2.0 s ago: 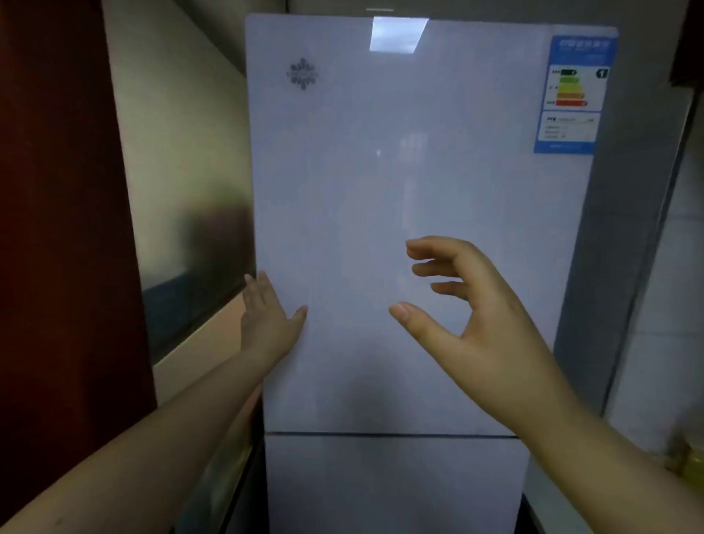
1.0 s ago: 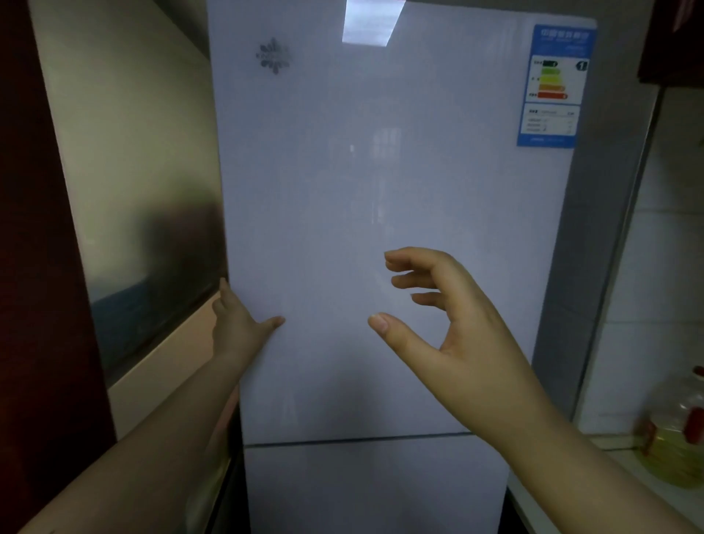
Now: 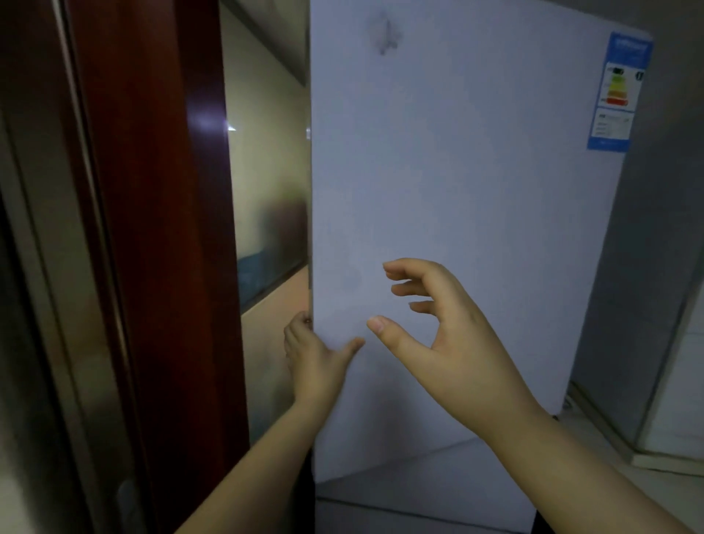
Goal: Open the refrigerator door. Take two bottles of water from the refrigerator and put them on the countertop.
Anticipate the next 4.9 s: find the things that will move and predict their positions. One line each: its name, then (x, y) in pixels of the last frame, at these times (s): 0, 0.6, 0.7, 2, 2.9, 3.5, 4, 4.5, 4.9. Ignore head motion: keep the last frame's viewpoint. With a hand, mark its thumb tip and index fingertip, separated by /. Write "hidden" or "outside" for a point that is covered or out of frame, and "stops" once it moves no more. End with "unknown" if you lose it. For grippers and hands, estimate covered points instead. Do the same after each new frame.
white upper refrigerator door: (456, 226) outside hidden outside outside outside outside outside outside
left hand: (360, 336)/(309, 314) (471, 459)/(425, 428) (516, 494)/(473, 462) outside outside outside outside outside outside
right hand: (372, 320)/(382, 267) (454, 389)/(459, 301) (492, 406)/(503, 304) outside outside outside outside outside outside

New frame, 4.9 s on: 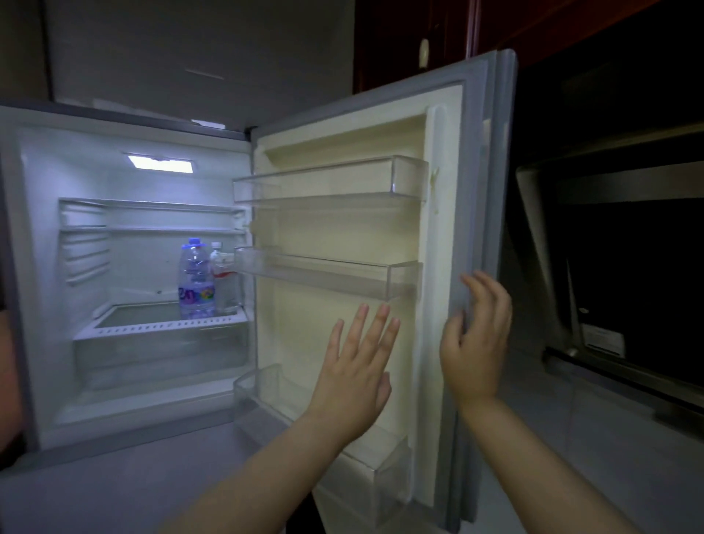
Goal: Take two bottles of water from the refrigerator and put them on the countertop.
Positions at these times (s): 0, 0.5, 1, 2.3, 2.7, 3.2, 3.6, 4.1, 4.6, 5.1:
white upper refrigerator door: (363, 275) (392, 268) stops
large water bottle with blue cap and handle: (196, 281) (196, 281) (196, 281) (196, 281) (197, 278) (196, 278) (172, 279) (161, 280) (157, 279) (125, 288)
wide clear bottle with white strap lid: hidden hidden (228, 282) (228, 282) (230, 284) (229, 284) (217, 285) (203, 288) (199, 287) (177, 293)
left hand: (383, 380)/(390, 319) (273, 367)/(264, 307) (162, 324)/(145, 278) (201, 279)/(174, 254) (213, 281)/(180, 253) (209, 284)/(179, 254) (187, 283)/(155, 251) (178, 286)/(142, 259) (175, 287)/(136, 263) (149, 302)/(102, 272)
right hand: (464, 316)/(467, 278) (288, 323)/(280, 285) (179, 299)/(176, 270) (219, 268)/(229, 256) (217, 265)/(238, 252) (216, 268)/(232, 255) (205, 266)/(225, 254) (182, 280)/(216, 259) (178, 279)/(207, 261) (147, 284)/(187, 261)

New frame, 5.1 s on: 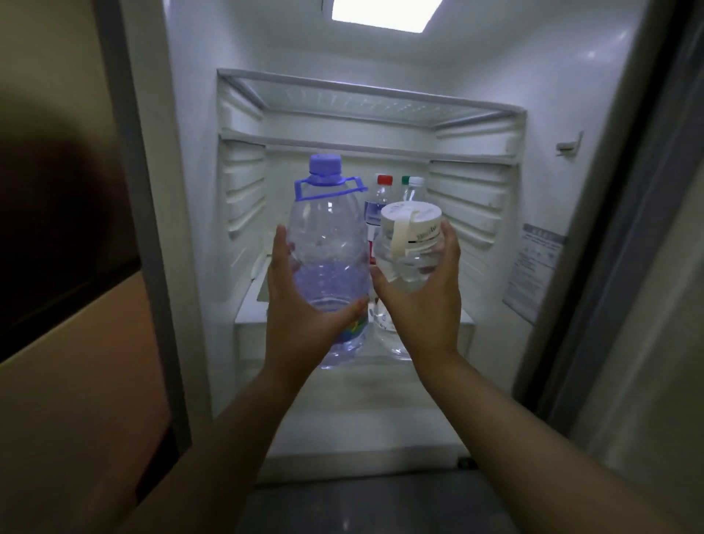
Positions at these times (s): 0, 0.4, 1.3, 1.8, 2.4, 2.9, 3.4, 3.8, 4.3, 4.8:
large water bottle with blue cap and handle: (328, 264) (387, 294) hidden hidden hidden hidden hidden hidden hidden hidden
wide clear bottle with white strap lid: (407, 281) (535, 340) hidden hidden hidden hidden hidden hidden hidden hidden
left hand: (373, 303)/(289, 228) (466, 384)/(318, 225) unknown
right hand: (368, 263)/(438, 218) (463, 314)/(607, 226) unknown

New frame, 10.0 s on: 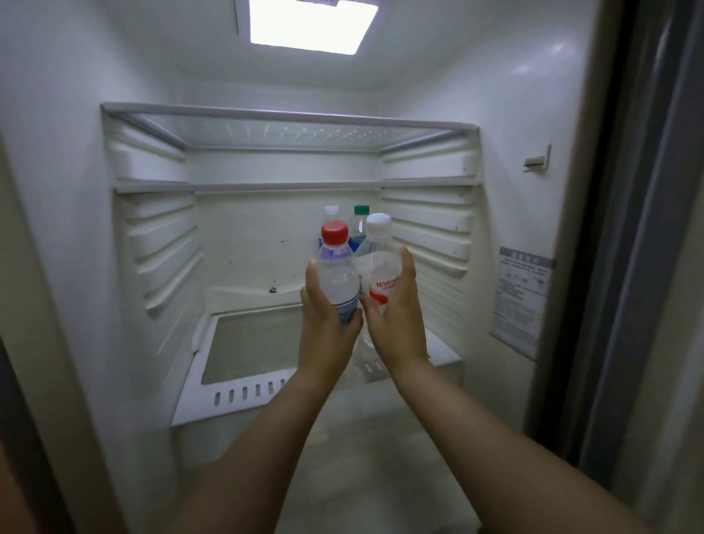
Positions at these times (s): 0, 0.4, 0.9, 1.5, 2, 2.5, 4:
red-capped water bottle: (338, 288) (378, 311) hidden hidden hidden hidden hidden
white-capped water bottle with red and white label: (378, 281) (448, 293) hidden hidden hidden hidden hidden
left hand: (367, 305)/(319, 256) (424, 330)/(349, 266) unknown
right hand: (357, 288)/(398, 245) (410, 314)/(485, 243) unknown

